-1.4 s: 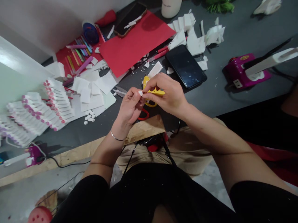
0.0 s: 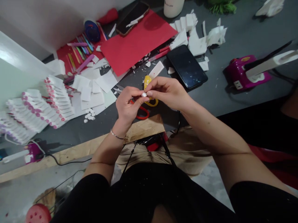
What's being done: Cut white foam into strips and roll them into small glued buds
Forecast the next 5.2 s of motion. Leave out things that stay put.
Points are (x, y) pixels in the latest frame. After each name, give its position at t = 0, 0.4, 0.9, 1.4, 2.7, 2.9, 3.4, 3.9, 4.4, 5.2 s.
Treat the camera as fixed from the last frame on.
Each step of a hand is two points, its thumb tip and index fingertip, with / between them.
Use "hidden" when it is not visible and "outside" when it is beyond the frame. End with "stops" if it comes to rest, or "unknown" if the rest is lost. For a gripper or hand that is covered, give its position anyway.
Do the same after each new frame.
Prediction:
small white foam bud: (144, 95) (143, 95) (144, 95) (147, 96) (143, 91) (143, 92) (99, 120) (88, 113) hidden hidden
yellow hot glue gun: (148, 82) (148, 82) (148, 82) (148, 82) (148, 82) (148, 82) (148, 82) (148, 82) (148, 82) (150, 92)
small flat white rectangular piece: (157, 69) (157, 69) (157, 69) (157, 69) (157, 69) (157, 69) (157, 69) (157, 69) (155, 72) (162, 74)
left hand: (151, 101)/(144, 97) (152, 99)/(144, 94) (153, 101)/(143, 97) (152, 99)/(148, 95) (144, 93)/(145, 88) (145, 92)/(145, 91) (102, 119)/(100, 122) (90, 117)/(88, 113) (118, 86)/(120, 86) (111, 86)/(102, 81)
right hand: (144, 95)/(144, 94) (146, 96)/(143, 97) (142, 97)/(144, 95) (147, 97)/(149, 88) (146, 87)/(147, 86) (145, 87)/(145, 87) (144, 93)/(145, 91) (145, 95)/(143, 94) (162, 67)/(161, 63) (159, 99)/(158, 92)

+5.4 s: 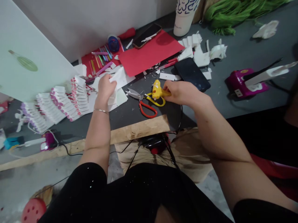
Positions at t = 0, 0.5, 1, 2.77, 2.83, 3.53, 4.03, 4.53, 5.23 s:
yellow hot glue gun: (158, 91) (163, 79) (165, 80) stops
white foam sheet: (119, 79) (125, 89) (136, 107) (154, 114) (156, 115) (154, 108) (134, 90) (138, 91) (141, 90)
red and yellow scissors: (145, 100) (145, 100) (145, 100) (181, 152) (180, 152) (176, 138) (152, 115) (153, 115) (155, 113)
left hand: (115, 84)/(110, 81) (122, 100)/(116, 93) (131, 112)/(123, 110) (162, 123)/(155, 119) (164, 125)/(157, 121) (157, 114)/(150, 106) (141, 100)/(137, 96) (143, 98)/(141, 93) (145, 98)/(143, 93)
right hand: (166, 97)/(163, 91) (168, 84)/(168, 77) (142, 104)/(145, 101) (184, 166)/(178, 159) (181, 167)/(178, 160) (170, 148)/(170, 142) (146, 116)/(152, 125) (146, 115)/(152, 123) (146, 113)/(155, 122)

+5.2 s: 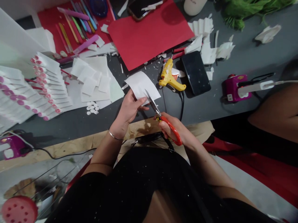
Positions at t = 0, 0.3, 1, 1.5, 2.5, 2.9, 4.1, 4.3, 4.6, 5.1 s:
white foam sheet: (142, 87) (144, 87) (146, 88) (149, 88) (150, 90) (149, 92) (152, 94) stops
red and yellow scissors: (161, 118) (162, 117) (164, 121) (166, 122) (167, 126) (168, 126) stops
left hand: (148, 98)/(143, 89) (149, 96)/(143, 90) (149, 92)/(143, 86) (152, 94)/(145, 87) (154, 97)/(146, 89) (149, 90)/(145, 85) (156, 97)/(148, 89) (157, 98)/(150, 91) (155, 94)/(149, 88) (154, 95)/(149, 88)
right hand: (155, 121)/(158, 124) (154, 123)/(159, 126) (161, 125)/(159, 128) (161, 126)/(160, 128) (162, 129)/(158, 129) (160, 130)/(158, 129) (161, 130)/(159, 128) (159, 128)/(160, 127) (159, 128)/(159, 128) (164, 130)/(158, 129)

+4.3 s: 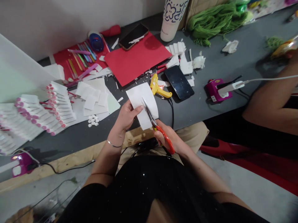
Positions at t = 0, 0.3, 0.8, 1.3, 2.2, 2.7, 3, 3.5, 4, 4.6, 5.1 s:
white foam sheet: (142, 104) (143, 104) (142, 105) (142, 105) (143, 107) (143, 111) (142, 112) (138, 111) (116, 112) (126, 120) (132, 120)
red and yellow scissors: (156, 126) (156, 126) (156, 126) (155, 127) (156, 125) (155, 124) (154, 124) (150, 116) (138, 73) (134, 67) (134, 67)
left hand: (145, 106)/(141, 101) (142, 103)/(140, 99) (143, 104)/(139, 99) (141, 101)/(139, 98) (145, 105)/(141, 101) (146, 107)/(143, 93) (145, 108)/(142, 92) (140, 106)/(137, 93) (120, 110)/(119, 108) (125, 115)/(126, 115) (122, 124)/(123, 126)
right hand: (150, 131)/(154, 132) (150, 132)/(153, 132) (152, 132)/(152, 133) (148, 132)/(153, 133) (148, 129)/(152, 131) (149, 127)/(153, 129) (145, 127)/(152, 129) (140, 119)/(149, 123) (134, 83)/(137, 75) (124, 117)/(124, 104) (144, 117)/(142, 119)

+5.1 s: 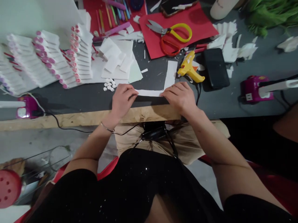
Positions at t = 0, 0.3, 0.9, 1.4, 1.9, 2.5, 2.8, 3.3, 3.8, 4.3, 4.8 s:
white foam sheet: (149, 94) (148, 100) (140, 96) (144, 98) (146, 97) (146, 97) (146, 97) (150, 96) (151, 93) stops
black smartphone: (217, 69) (217, 69) (217, 69) (217, 69) (217, 69) (217, 69) (217, 69) (217, 69) (215, 63) (219, 57) (226, 61)
left hand: (138, 94)/(137, 96) (134, 102)/(135, 103) (132, 102)/(134, 103) (132, 102)/(132, 104) (131, 99)/(128, 102) (131, 99)/(127, 102) (130, 98)/(132, 99) (136, 101)/(140, 98) (149, 108)/(151, 100) (149, 108)/(151, 99) (149, 103)/(151, 98)
right hand: (164, 92)/(159, 97) (162, 100)/(159, 101) (148, 101)/(145, 98) (159, 99)/(158, 101) (161, 96)/(163, 99) (161, 96)/(165, 99) (162, 97)/(164, 96) (162, 96)/(163, 96) (205, 77)/(220, 66) (203, 79)/(224, 62) (210, 67)/(222, 64)

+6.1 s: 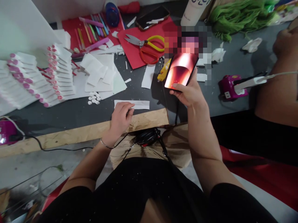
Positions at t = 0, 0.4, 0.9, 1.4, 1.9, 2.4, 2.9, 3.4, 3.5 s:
black smartphone: (182, 65) (181, 68) (177, 78) (194, 82) stops
right hand: (169, 86)/(182, 66) (171, 86)/(181, 67) (187, 70)/(172, 72) (203, 69)/(196, 72) (187, 77)/(185, 71) (190, 76)/(190, 67) (210, 75)/(204, 67) (205, 101)/(193, 95) (204, 100)/(191, 99)

